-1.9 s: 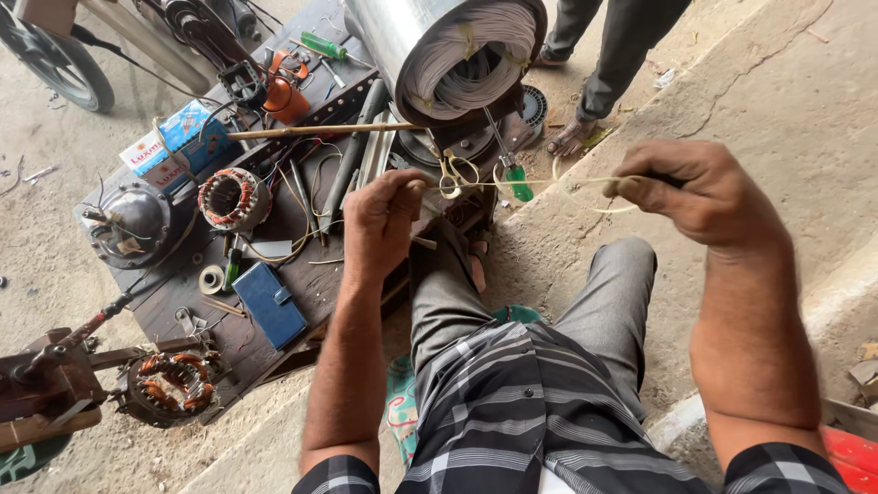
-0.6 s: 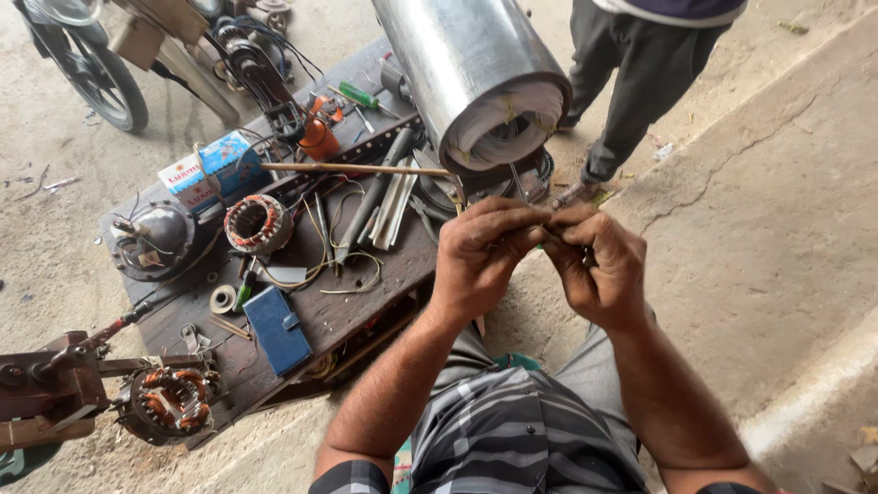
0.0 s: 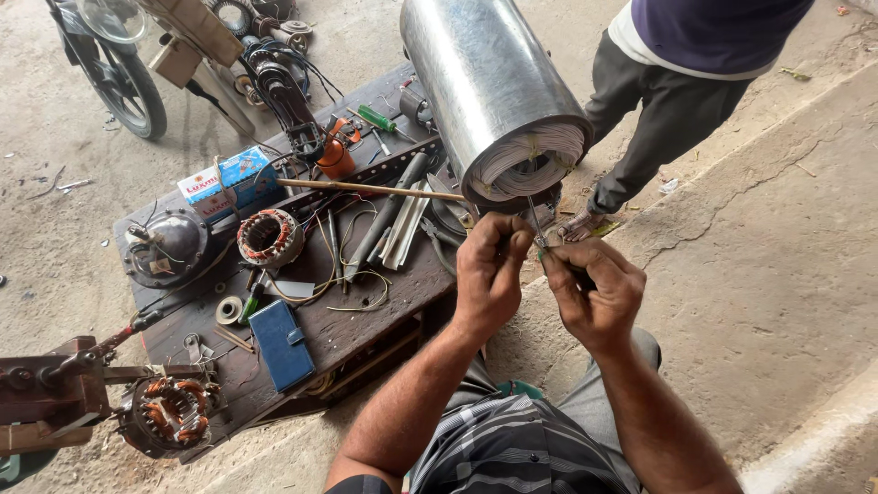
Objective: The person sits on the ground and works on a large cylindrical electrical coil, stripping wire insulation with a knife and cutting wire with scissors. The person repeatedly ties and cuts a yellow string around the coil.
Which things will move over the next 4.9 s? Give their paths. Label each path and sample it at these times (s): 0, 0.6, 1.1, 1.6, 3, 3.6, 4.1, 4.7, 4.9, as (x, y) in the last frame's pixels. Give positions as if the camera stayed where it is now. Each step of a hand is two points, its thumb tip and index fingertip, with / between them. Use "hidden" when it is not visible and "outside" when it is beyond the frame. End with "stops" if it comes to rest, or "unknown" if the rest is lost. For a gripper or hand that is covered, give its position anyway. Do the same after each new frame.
yellow string: (538, 244) (657, 267) (675, 254) (690, 252) (567, 186) (527, 207) (592, 75) (553, 172) (548, 170)
green-handled lacing tool: (538, 236) (537, 260) (538, 259) (528, 241) (409, 266) (384, 270) stops
left hand: (528, 231)/(526, 232) (541, 246)/(532, 236) (557, 250)/(557, 243) (553, 249)/(559, 236) (432, 273)/(410, 260) (540, 225)/(521, 218) (513, 214)/(506, 207) (506, 240)/(499, 235) (493, 232)/(492, 226)
right hand: (552, 254)/(554, 255) (536, 184)/(547, 191) (534, 173)/(544, 174) (535, 166)/(547, 169) (542, 189)/(545, 153) (611, 300)/(601, 288) (576, 157)/(594, 112) (609, 112)/(619, 93) (567, 211)/(556, 198)

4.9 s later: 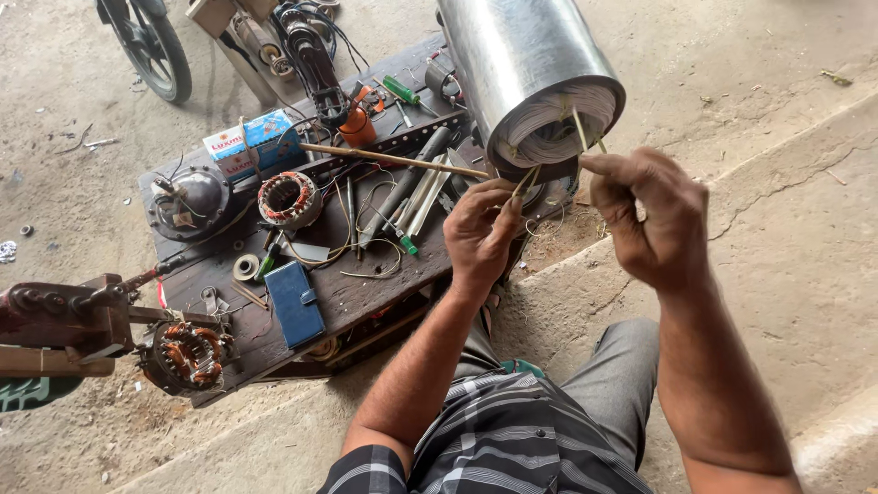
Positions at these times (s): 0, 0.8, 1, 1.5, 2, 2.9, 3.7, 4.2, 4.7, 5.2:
yellow string: (579, 137) (535, 201) (536, 200) (563, 197) (560, 201) (526, 188) (533, 187) (540, 198) (543, 188) (544, 172)
left hand: (516, 201)/(516, 196) (520, 220)/(511, 211) (509, 237)/(517, 226) (513, 271)/(529, 265) (494, 258)/(514, 253) (499, 257)/(510, 251) (512, 254)/(521, 252) (527, 263)/(539, 268) (518, 205)/(520, 199) (539, 187)/(542, 204)
right hand: (596, 175)/(587, 160) (551, 216)/(554, 201) (605, 181)/(613, 174) (598, 182)/(586, 194) (592, 326)/(578, 325) (575, 175)/(588, 157) (568, 179)/(560, 207) (562, 162)/(570, 196) (545, 240)/(531, 234) (594, 184)/(608, 172)

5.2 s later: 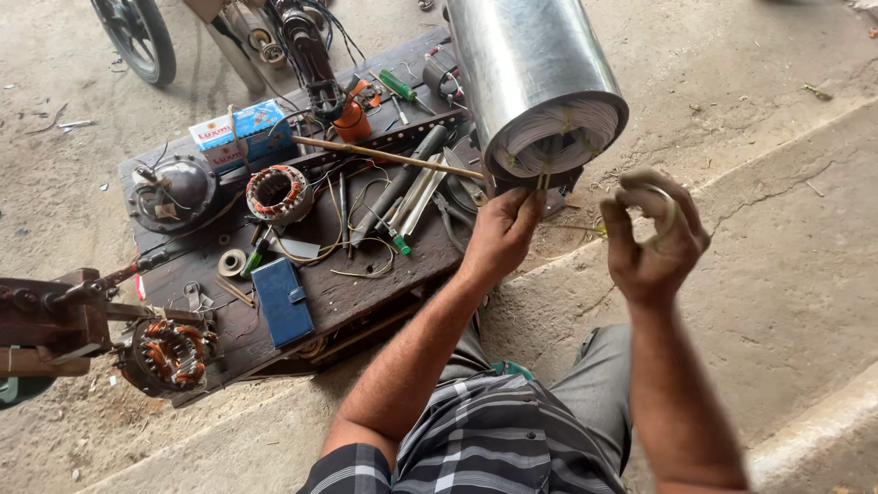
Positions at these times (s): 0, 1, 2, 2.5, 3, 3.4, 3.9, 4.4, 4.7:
yellow string: (545, 181) (562, 217) (559, 214) (563, 233) (543, 188) (540, 189) (549, 199) (552, 194) (549, 191)
left hand: (538, 195)/(540, 212) (539, 195)/(540, 207) (535, 190)/(540, 200) (535, 195)/(543, 206) (538, 201)/(544, 214) (531, 212)/(541, 215) (543, 238)/(541, 241) (549, 196)/(567, 177) (541, 202)/(558, 198)
right hand: (596, 195)/(610, 185) (559, 170)/(537, 152) (541, 172)/(521, 145) (549, 190)/(510, 164) (569, 206)/(572, 189) (569, 186)/(558, 186) (548, 224)/(541, 222) (563, 195)/(556, 211) (558, 205)/(539, 223)

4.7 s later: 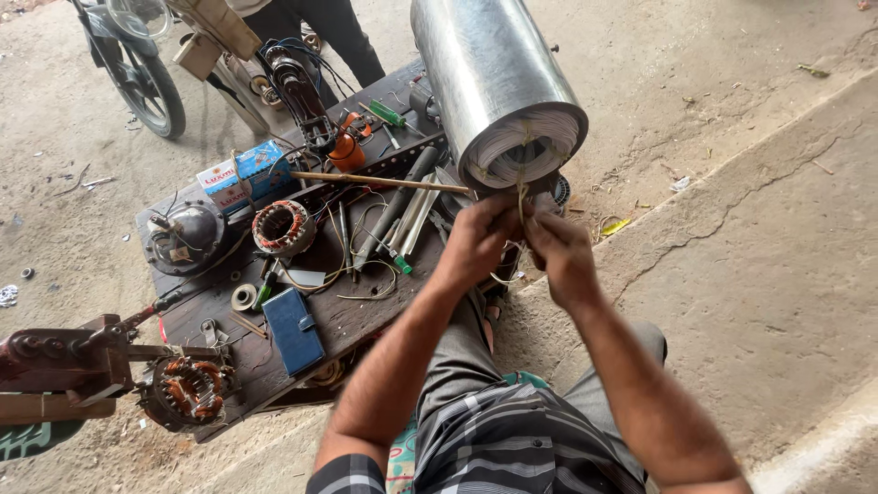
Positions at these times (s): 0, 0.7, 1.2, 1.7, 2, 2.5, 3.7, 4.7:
yellow string: (521, 203) (523, 186) (517, 212) (511, 207) (508, 204) (530, 202) (513, 194) (537, 236)
left hand: (515, 214)/(531, 208) (460, 147)/(476, 144) (512, 260)/(525, 261) (508, 270)/(524, 265) (503, 255)/(506, 233) (517, 259)/(520, 252) (534, 220)/(527, 226) (561, 352)/(559, 311)
right hand: (531, 215)/(516, 234) (553, 186)/(558, 209) (501, 301)/(501, 299) (509, 247)/(502, 236) (527, 207)/(529, 182) (552, 214)/(547, 221) (505, 159)/(514, 171) (599, 276)/(575, 280)

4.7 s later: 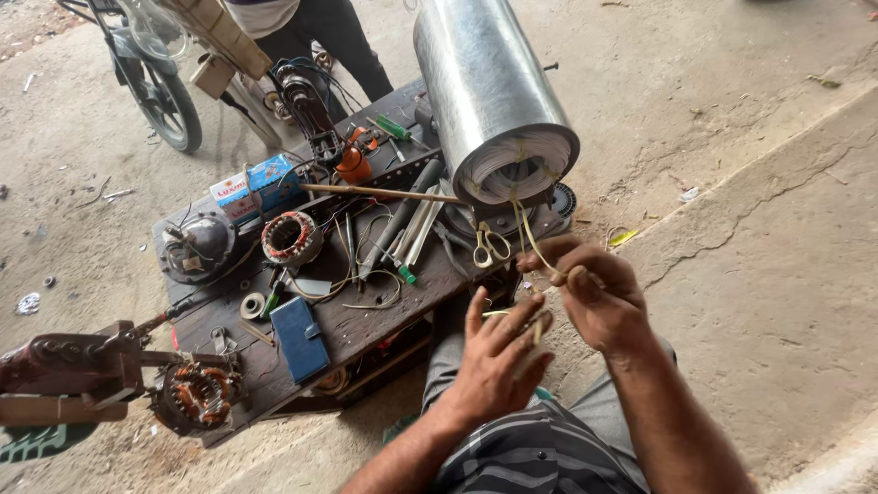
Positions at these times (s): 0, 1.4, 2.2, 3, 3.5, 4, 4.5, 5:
yellow string: (528, 236) (513, 201) (533, 207) (472, 136) (459, 104) (478, 200) (492, 202) (492, 202)
brass-handled scissors: (481, 231) (481, 231) (481, 231) (481, 231) (481, 231) (481, 231) (478, 235) (536, 221)
left hand: (552, 350)/(550, 310) (512, 267)/(520, 251) (495, 234)/(502, 220) (530, 266)/(529, 252) (514, 263)/(517, 259) (397, 259)/(402, 261) (500, 294)/(454, 229) (520, 255)/(461, 206)
right hand: (584, 274)/(561, 277) (548, 245)/(525, 228) (532, 237)/(523, 218) (639, 200)/(614, 225) (620, 180)/(619, 201) (560, 212)/(552, 220) (482, 256)/(494, 236) (562, 234)/(574, 234)

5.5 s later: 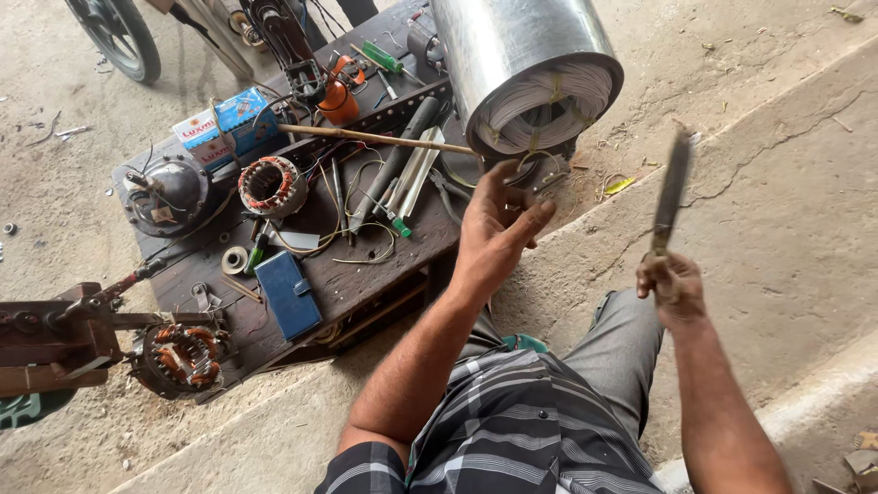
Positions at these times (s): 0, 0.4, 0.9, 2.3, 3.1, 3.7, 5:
yellow string: (532, 161) (534, 168) (526, 157) (472, 297) (485, 259) (525, 271) (556, 279)
brass-handled scissors: (665, 220) (696, 246) (667, 150) (529, 212) (500, 193) stops
left hand: (552, 206)/(518, 160) (542, 176)/(566, 183) (531, 174)/(550, 193) (477, 313)/(481, 331) (425, 214)/(437, 245) (405, 202)/(417, 225) (441, 180)/(442, 161)
right hand: (660, 260)/(641, 269) (751, 311)/(741, 282) (736, 199)/(766, 175) (537, 245)/(564, 248) (508, 283)/(498, 288) (538, 262)/(527, 269) (558, 294)/(555, 282)

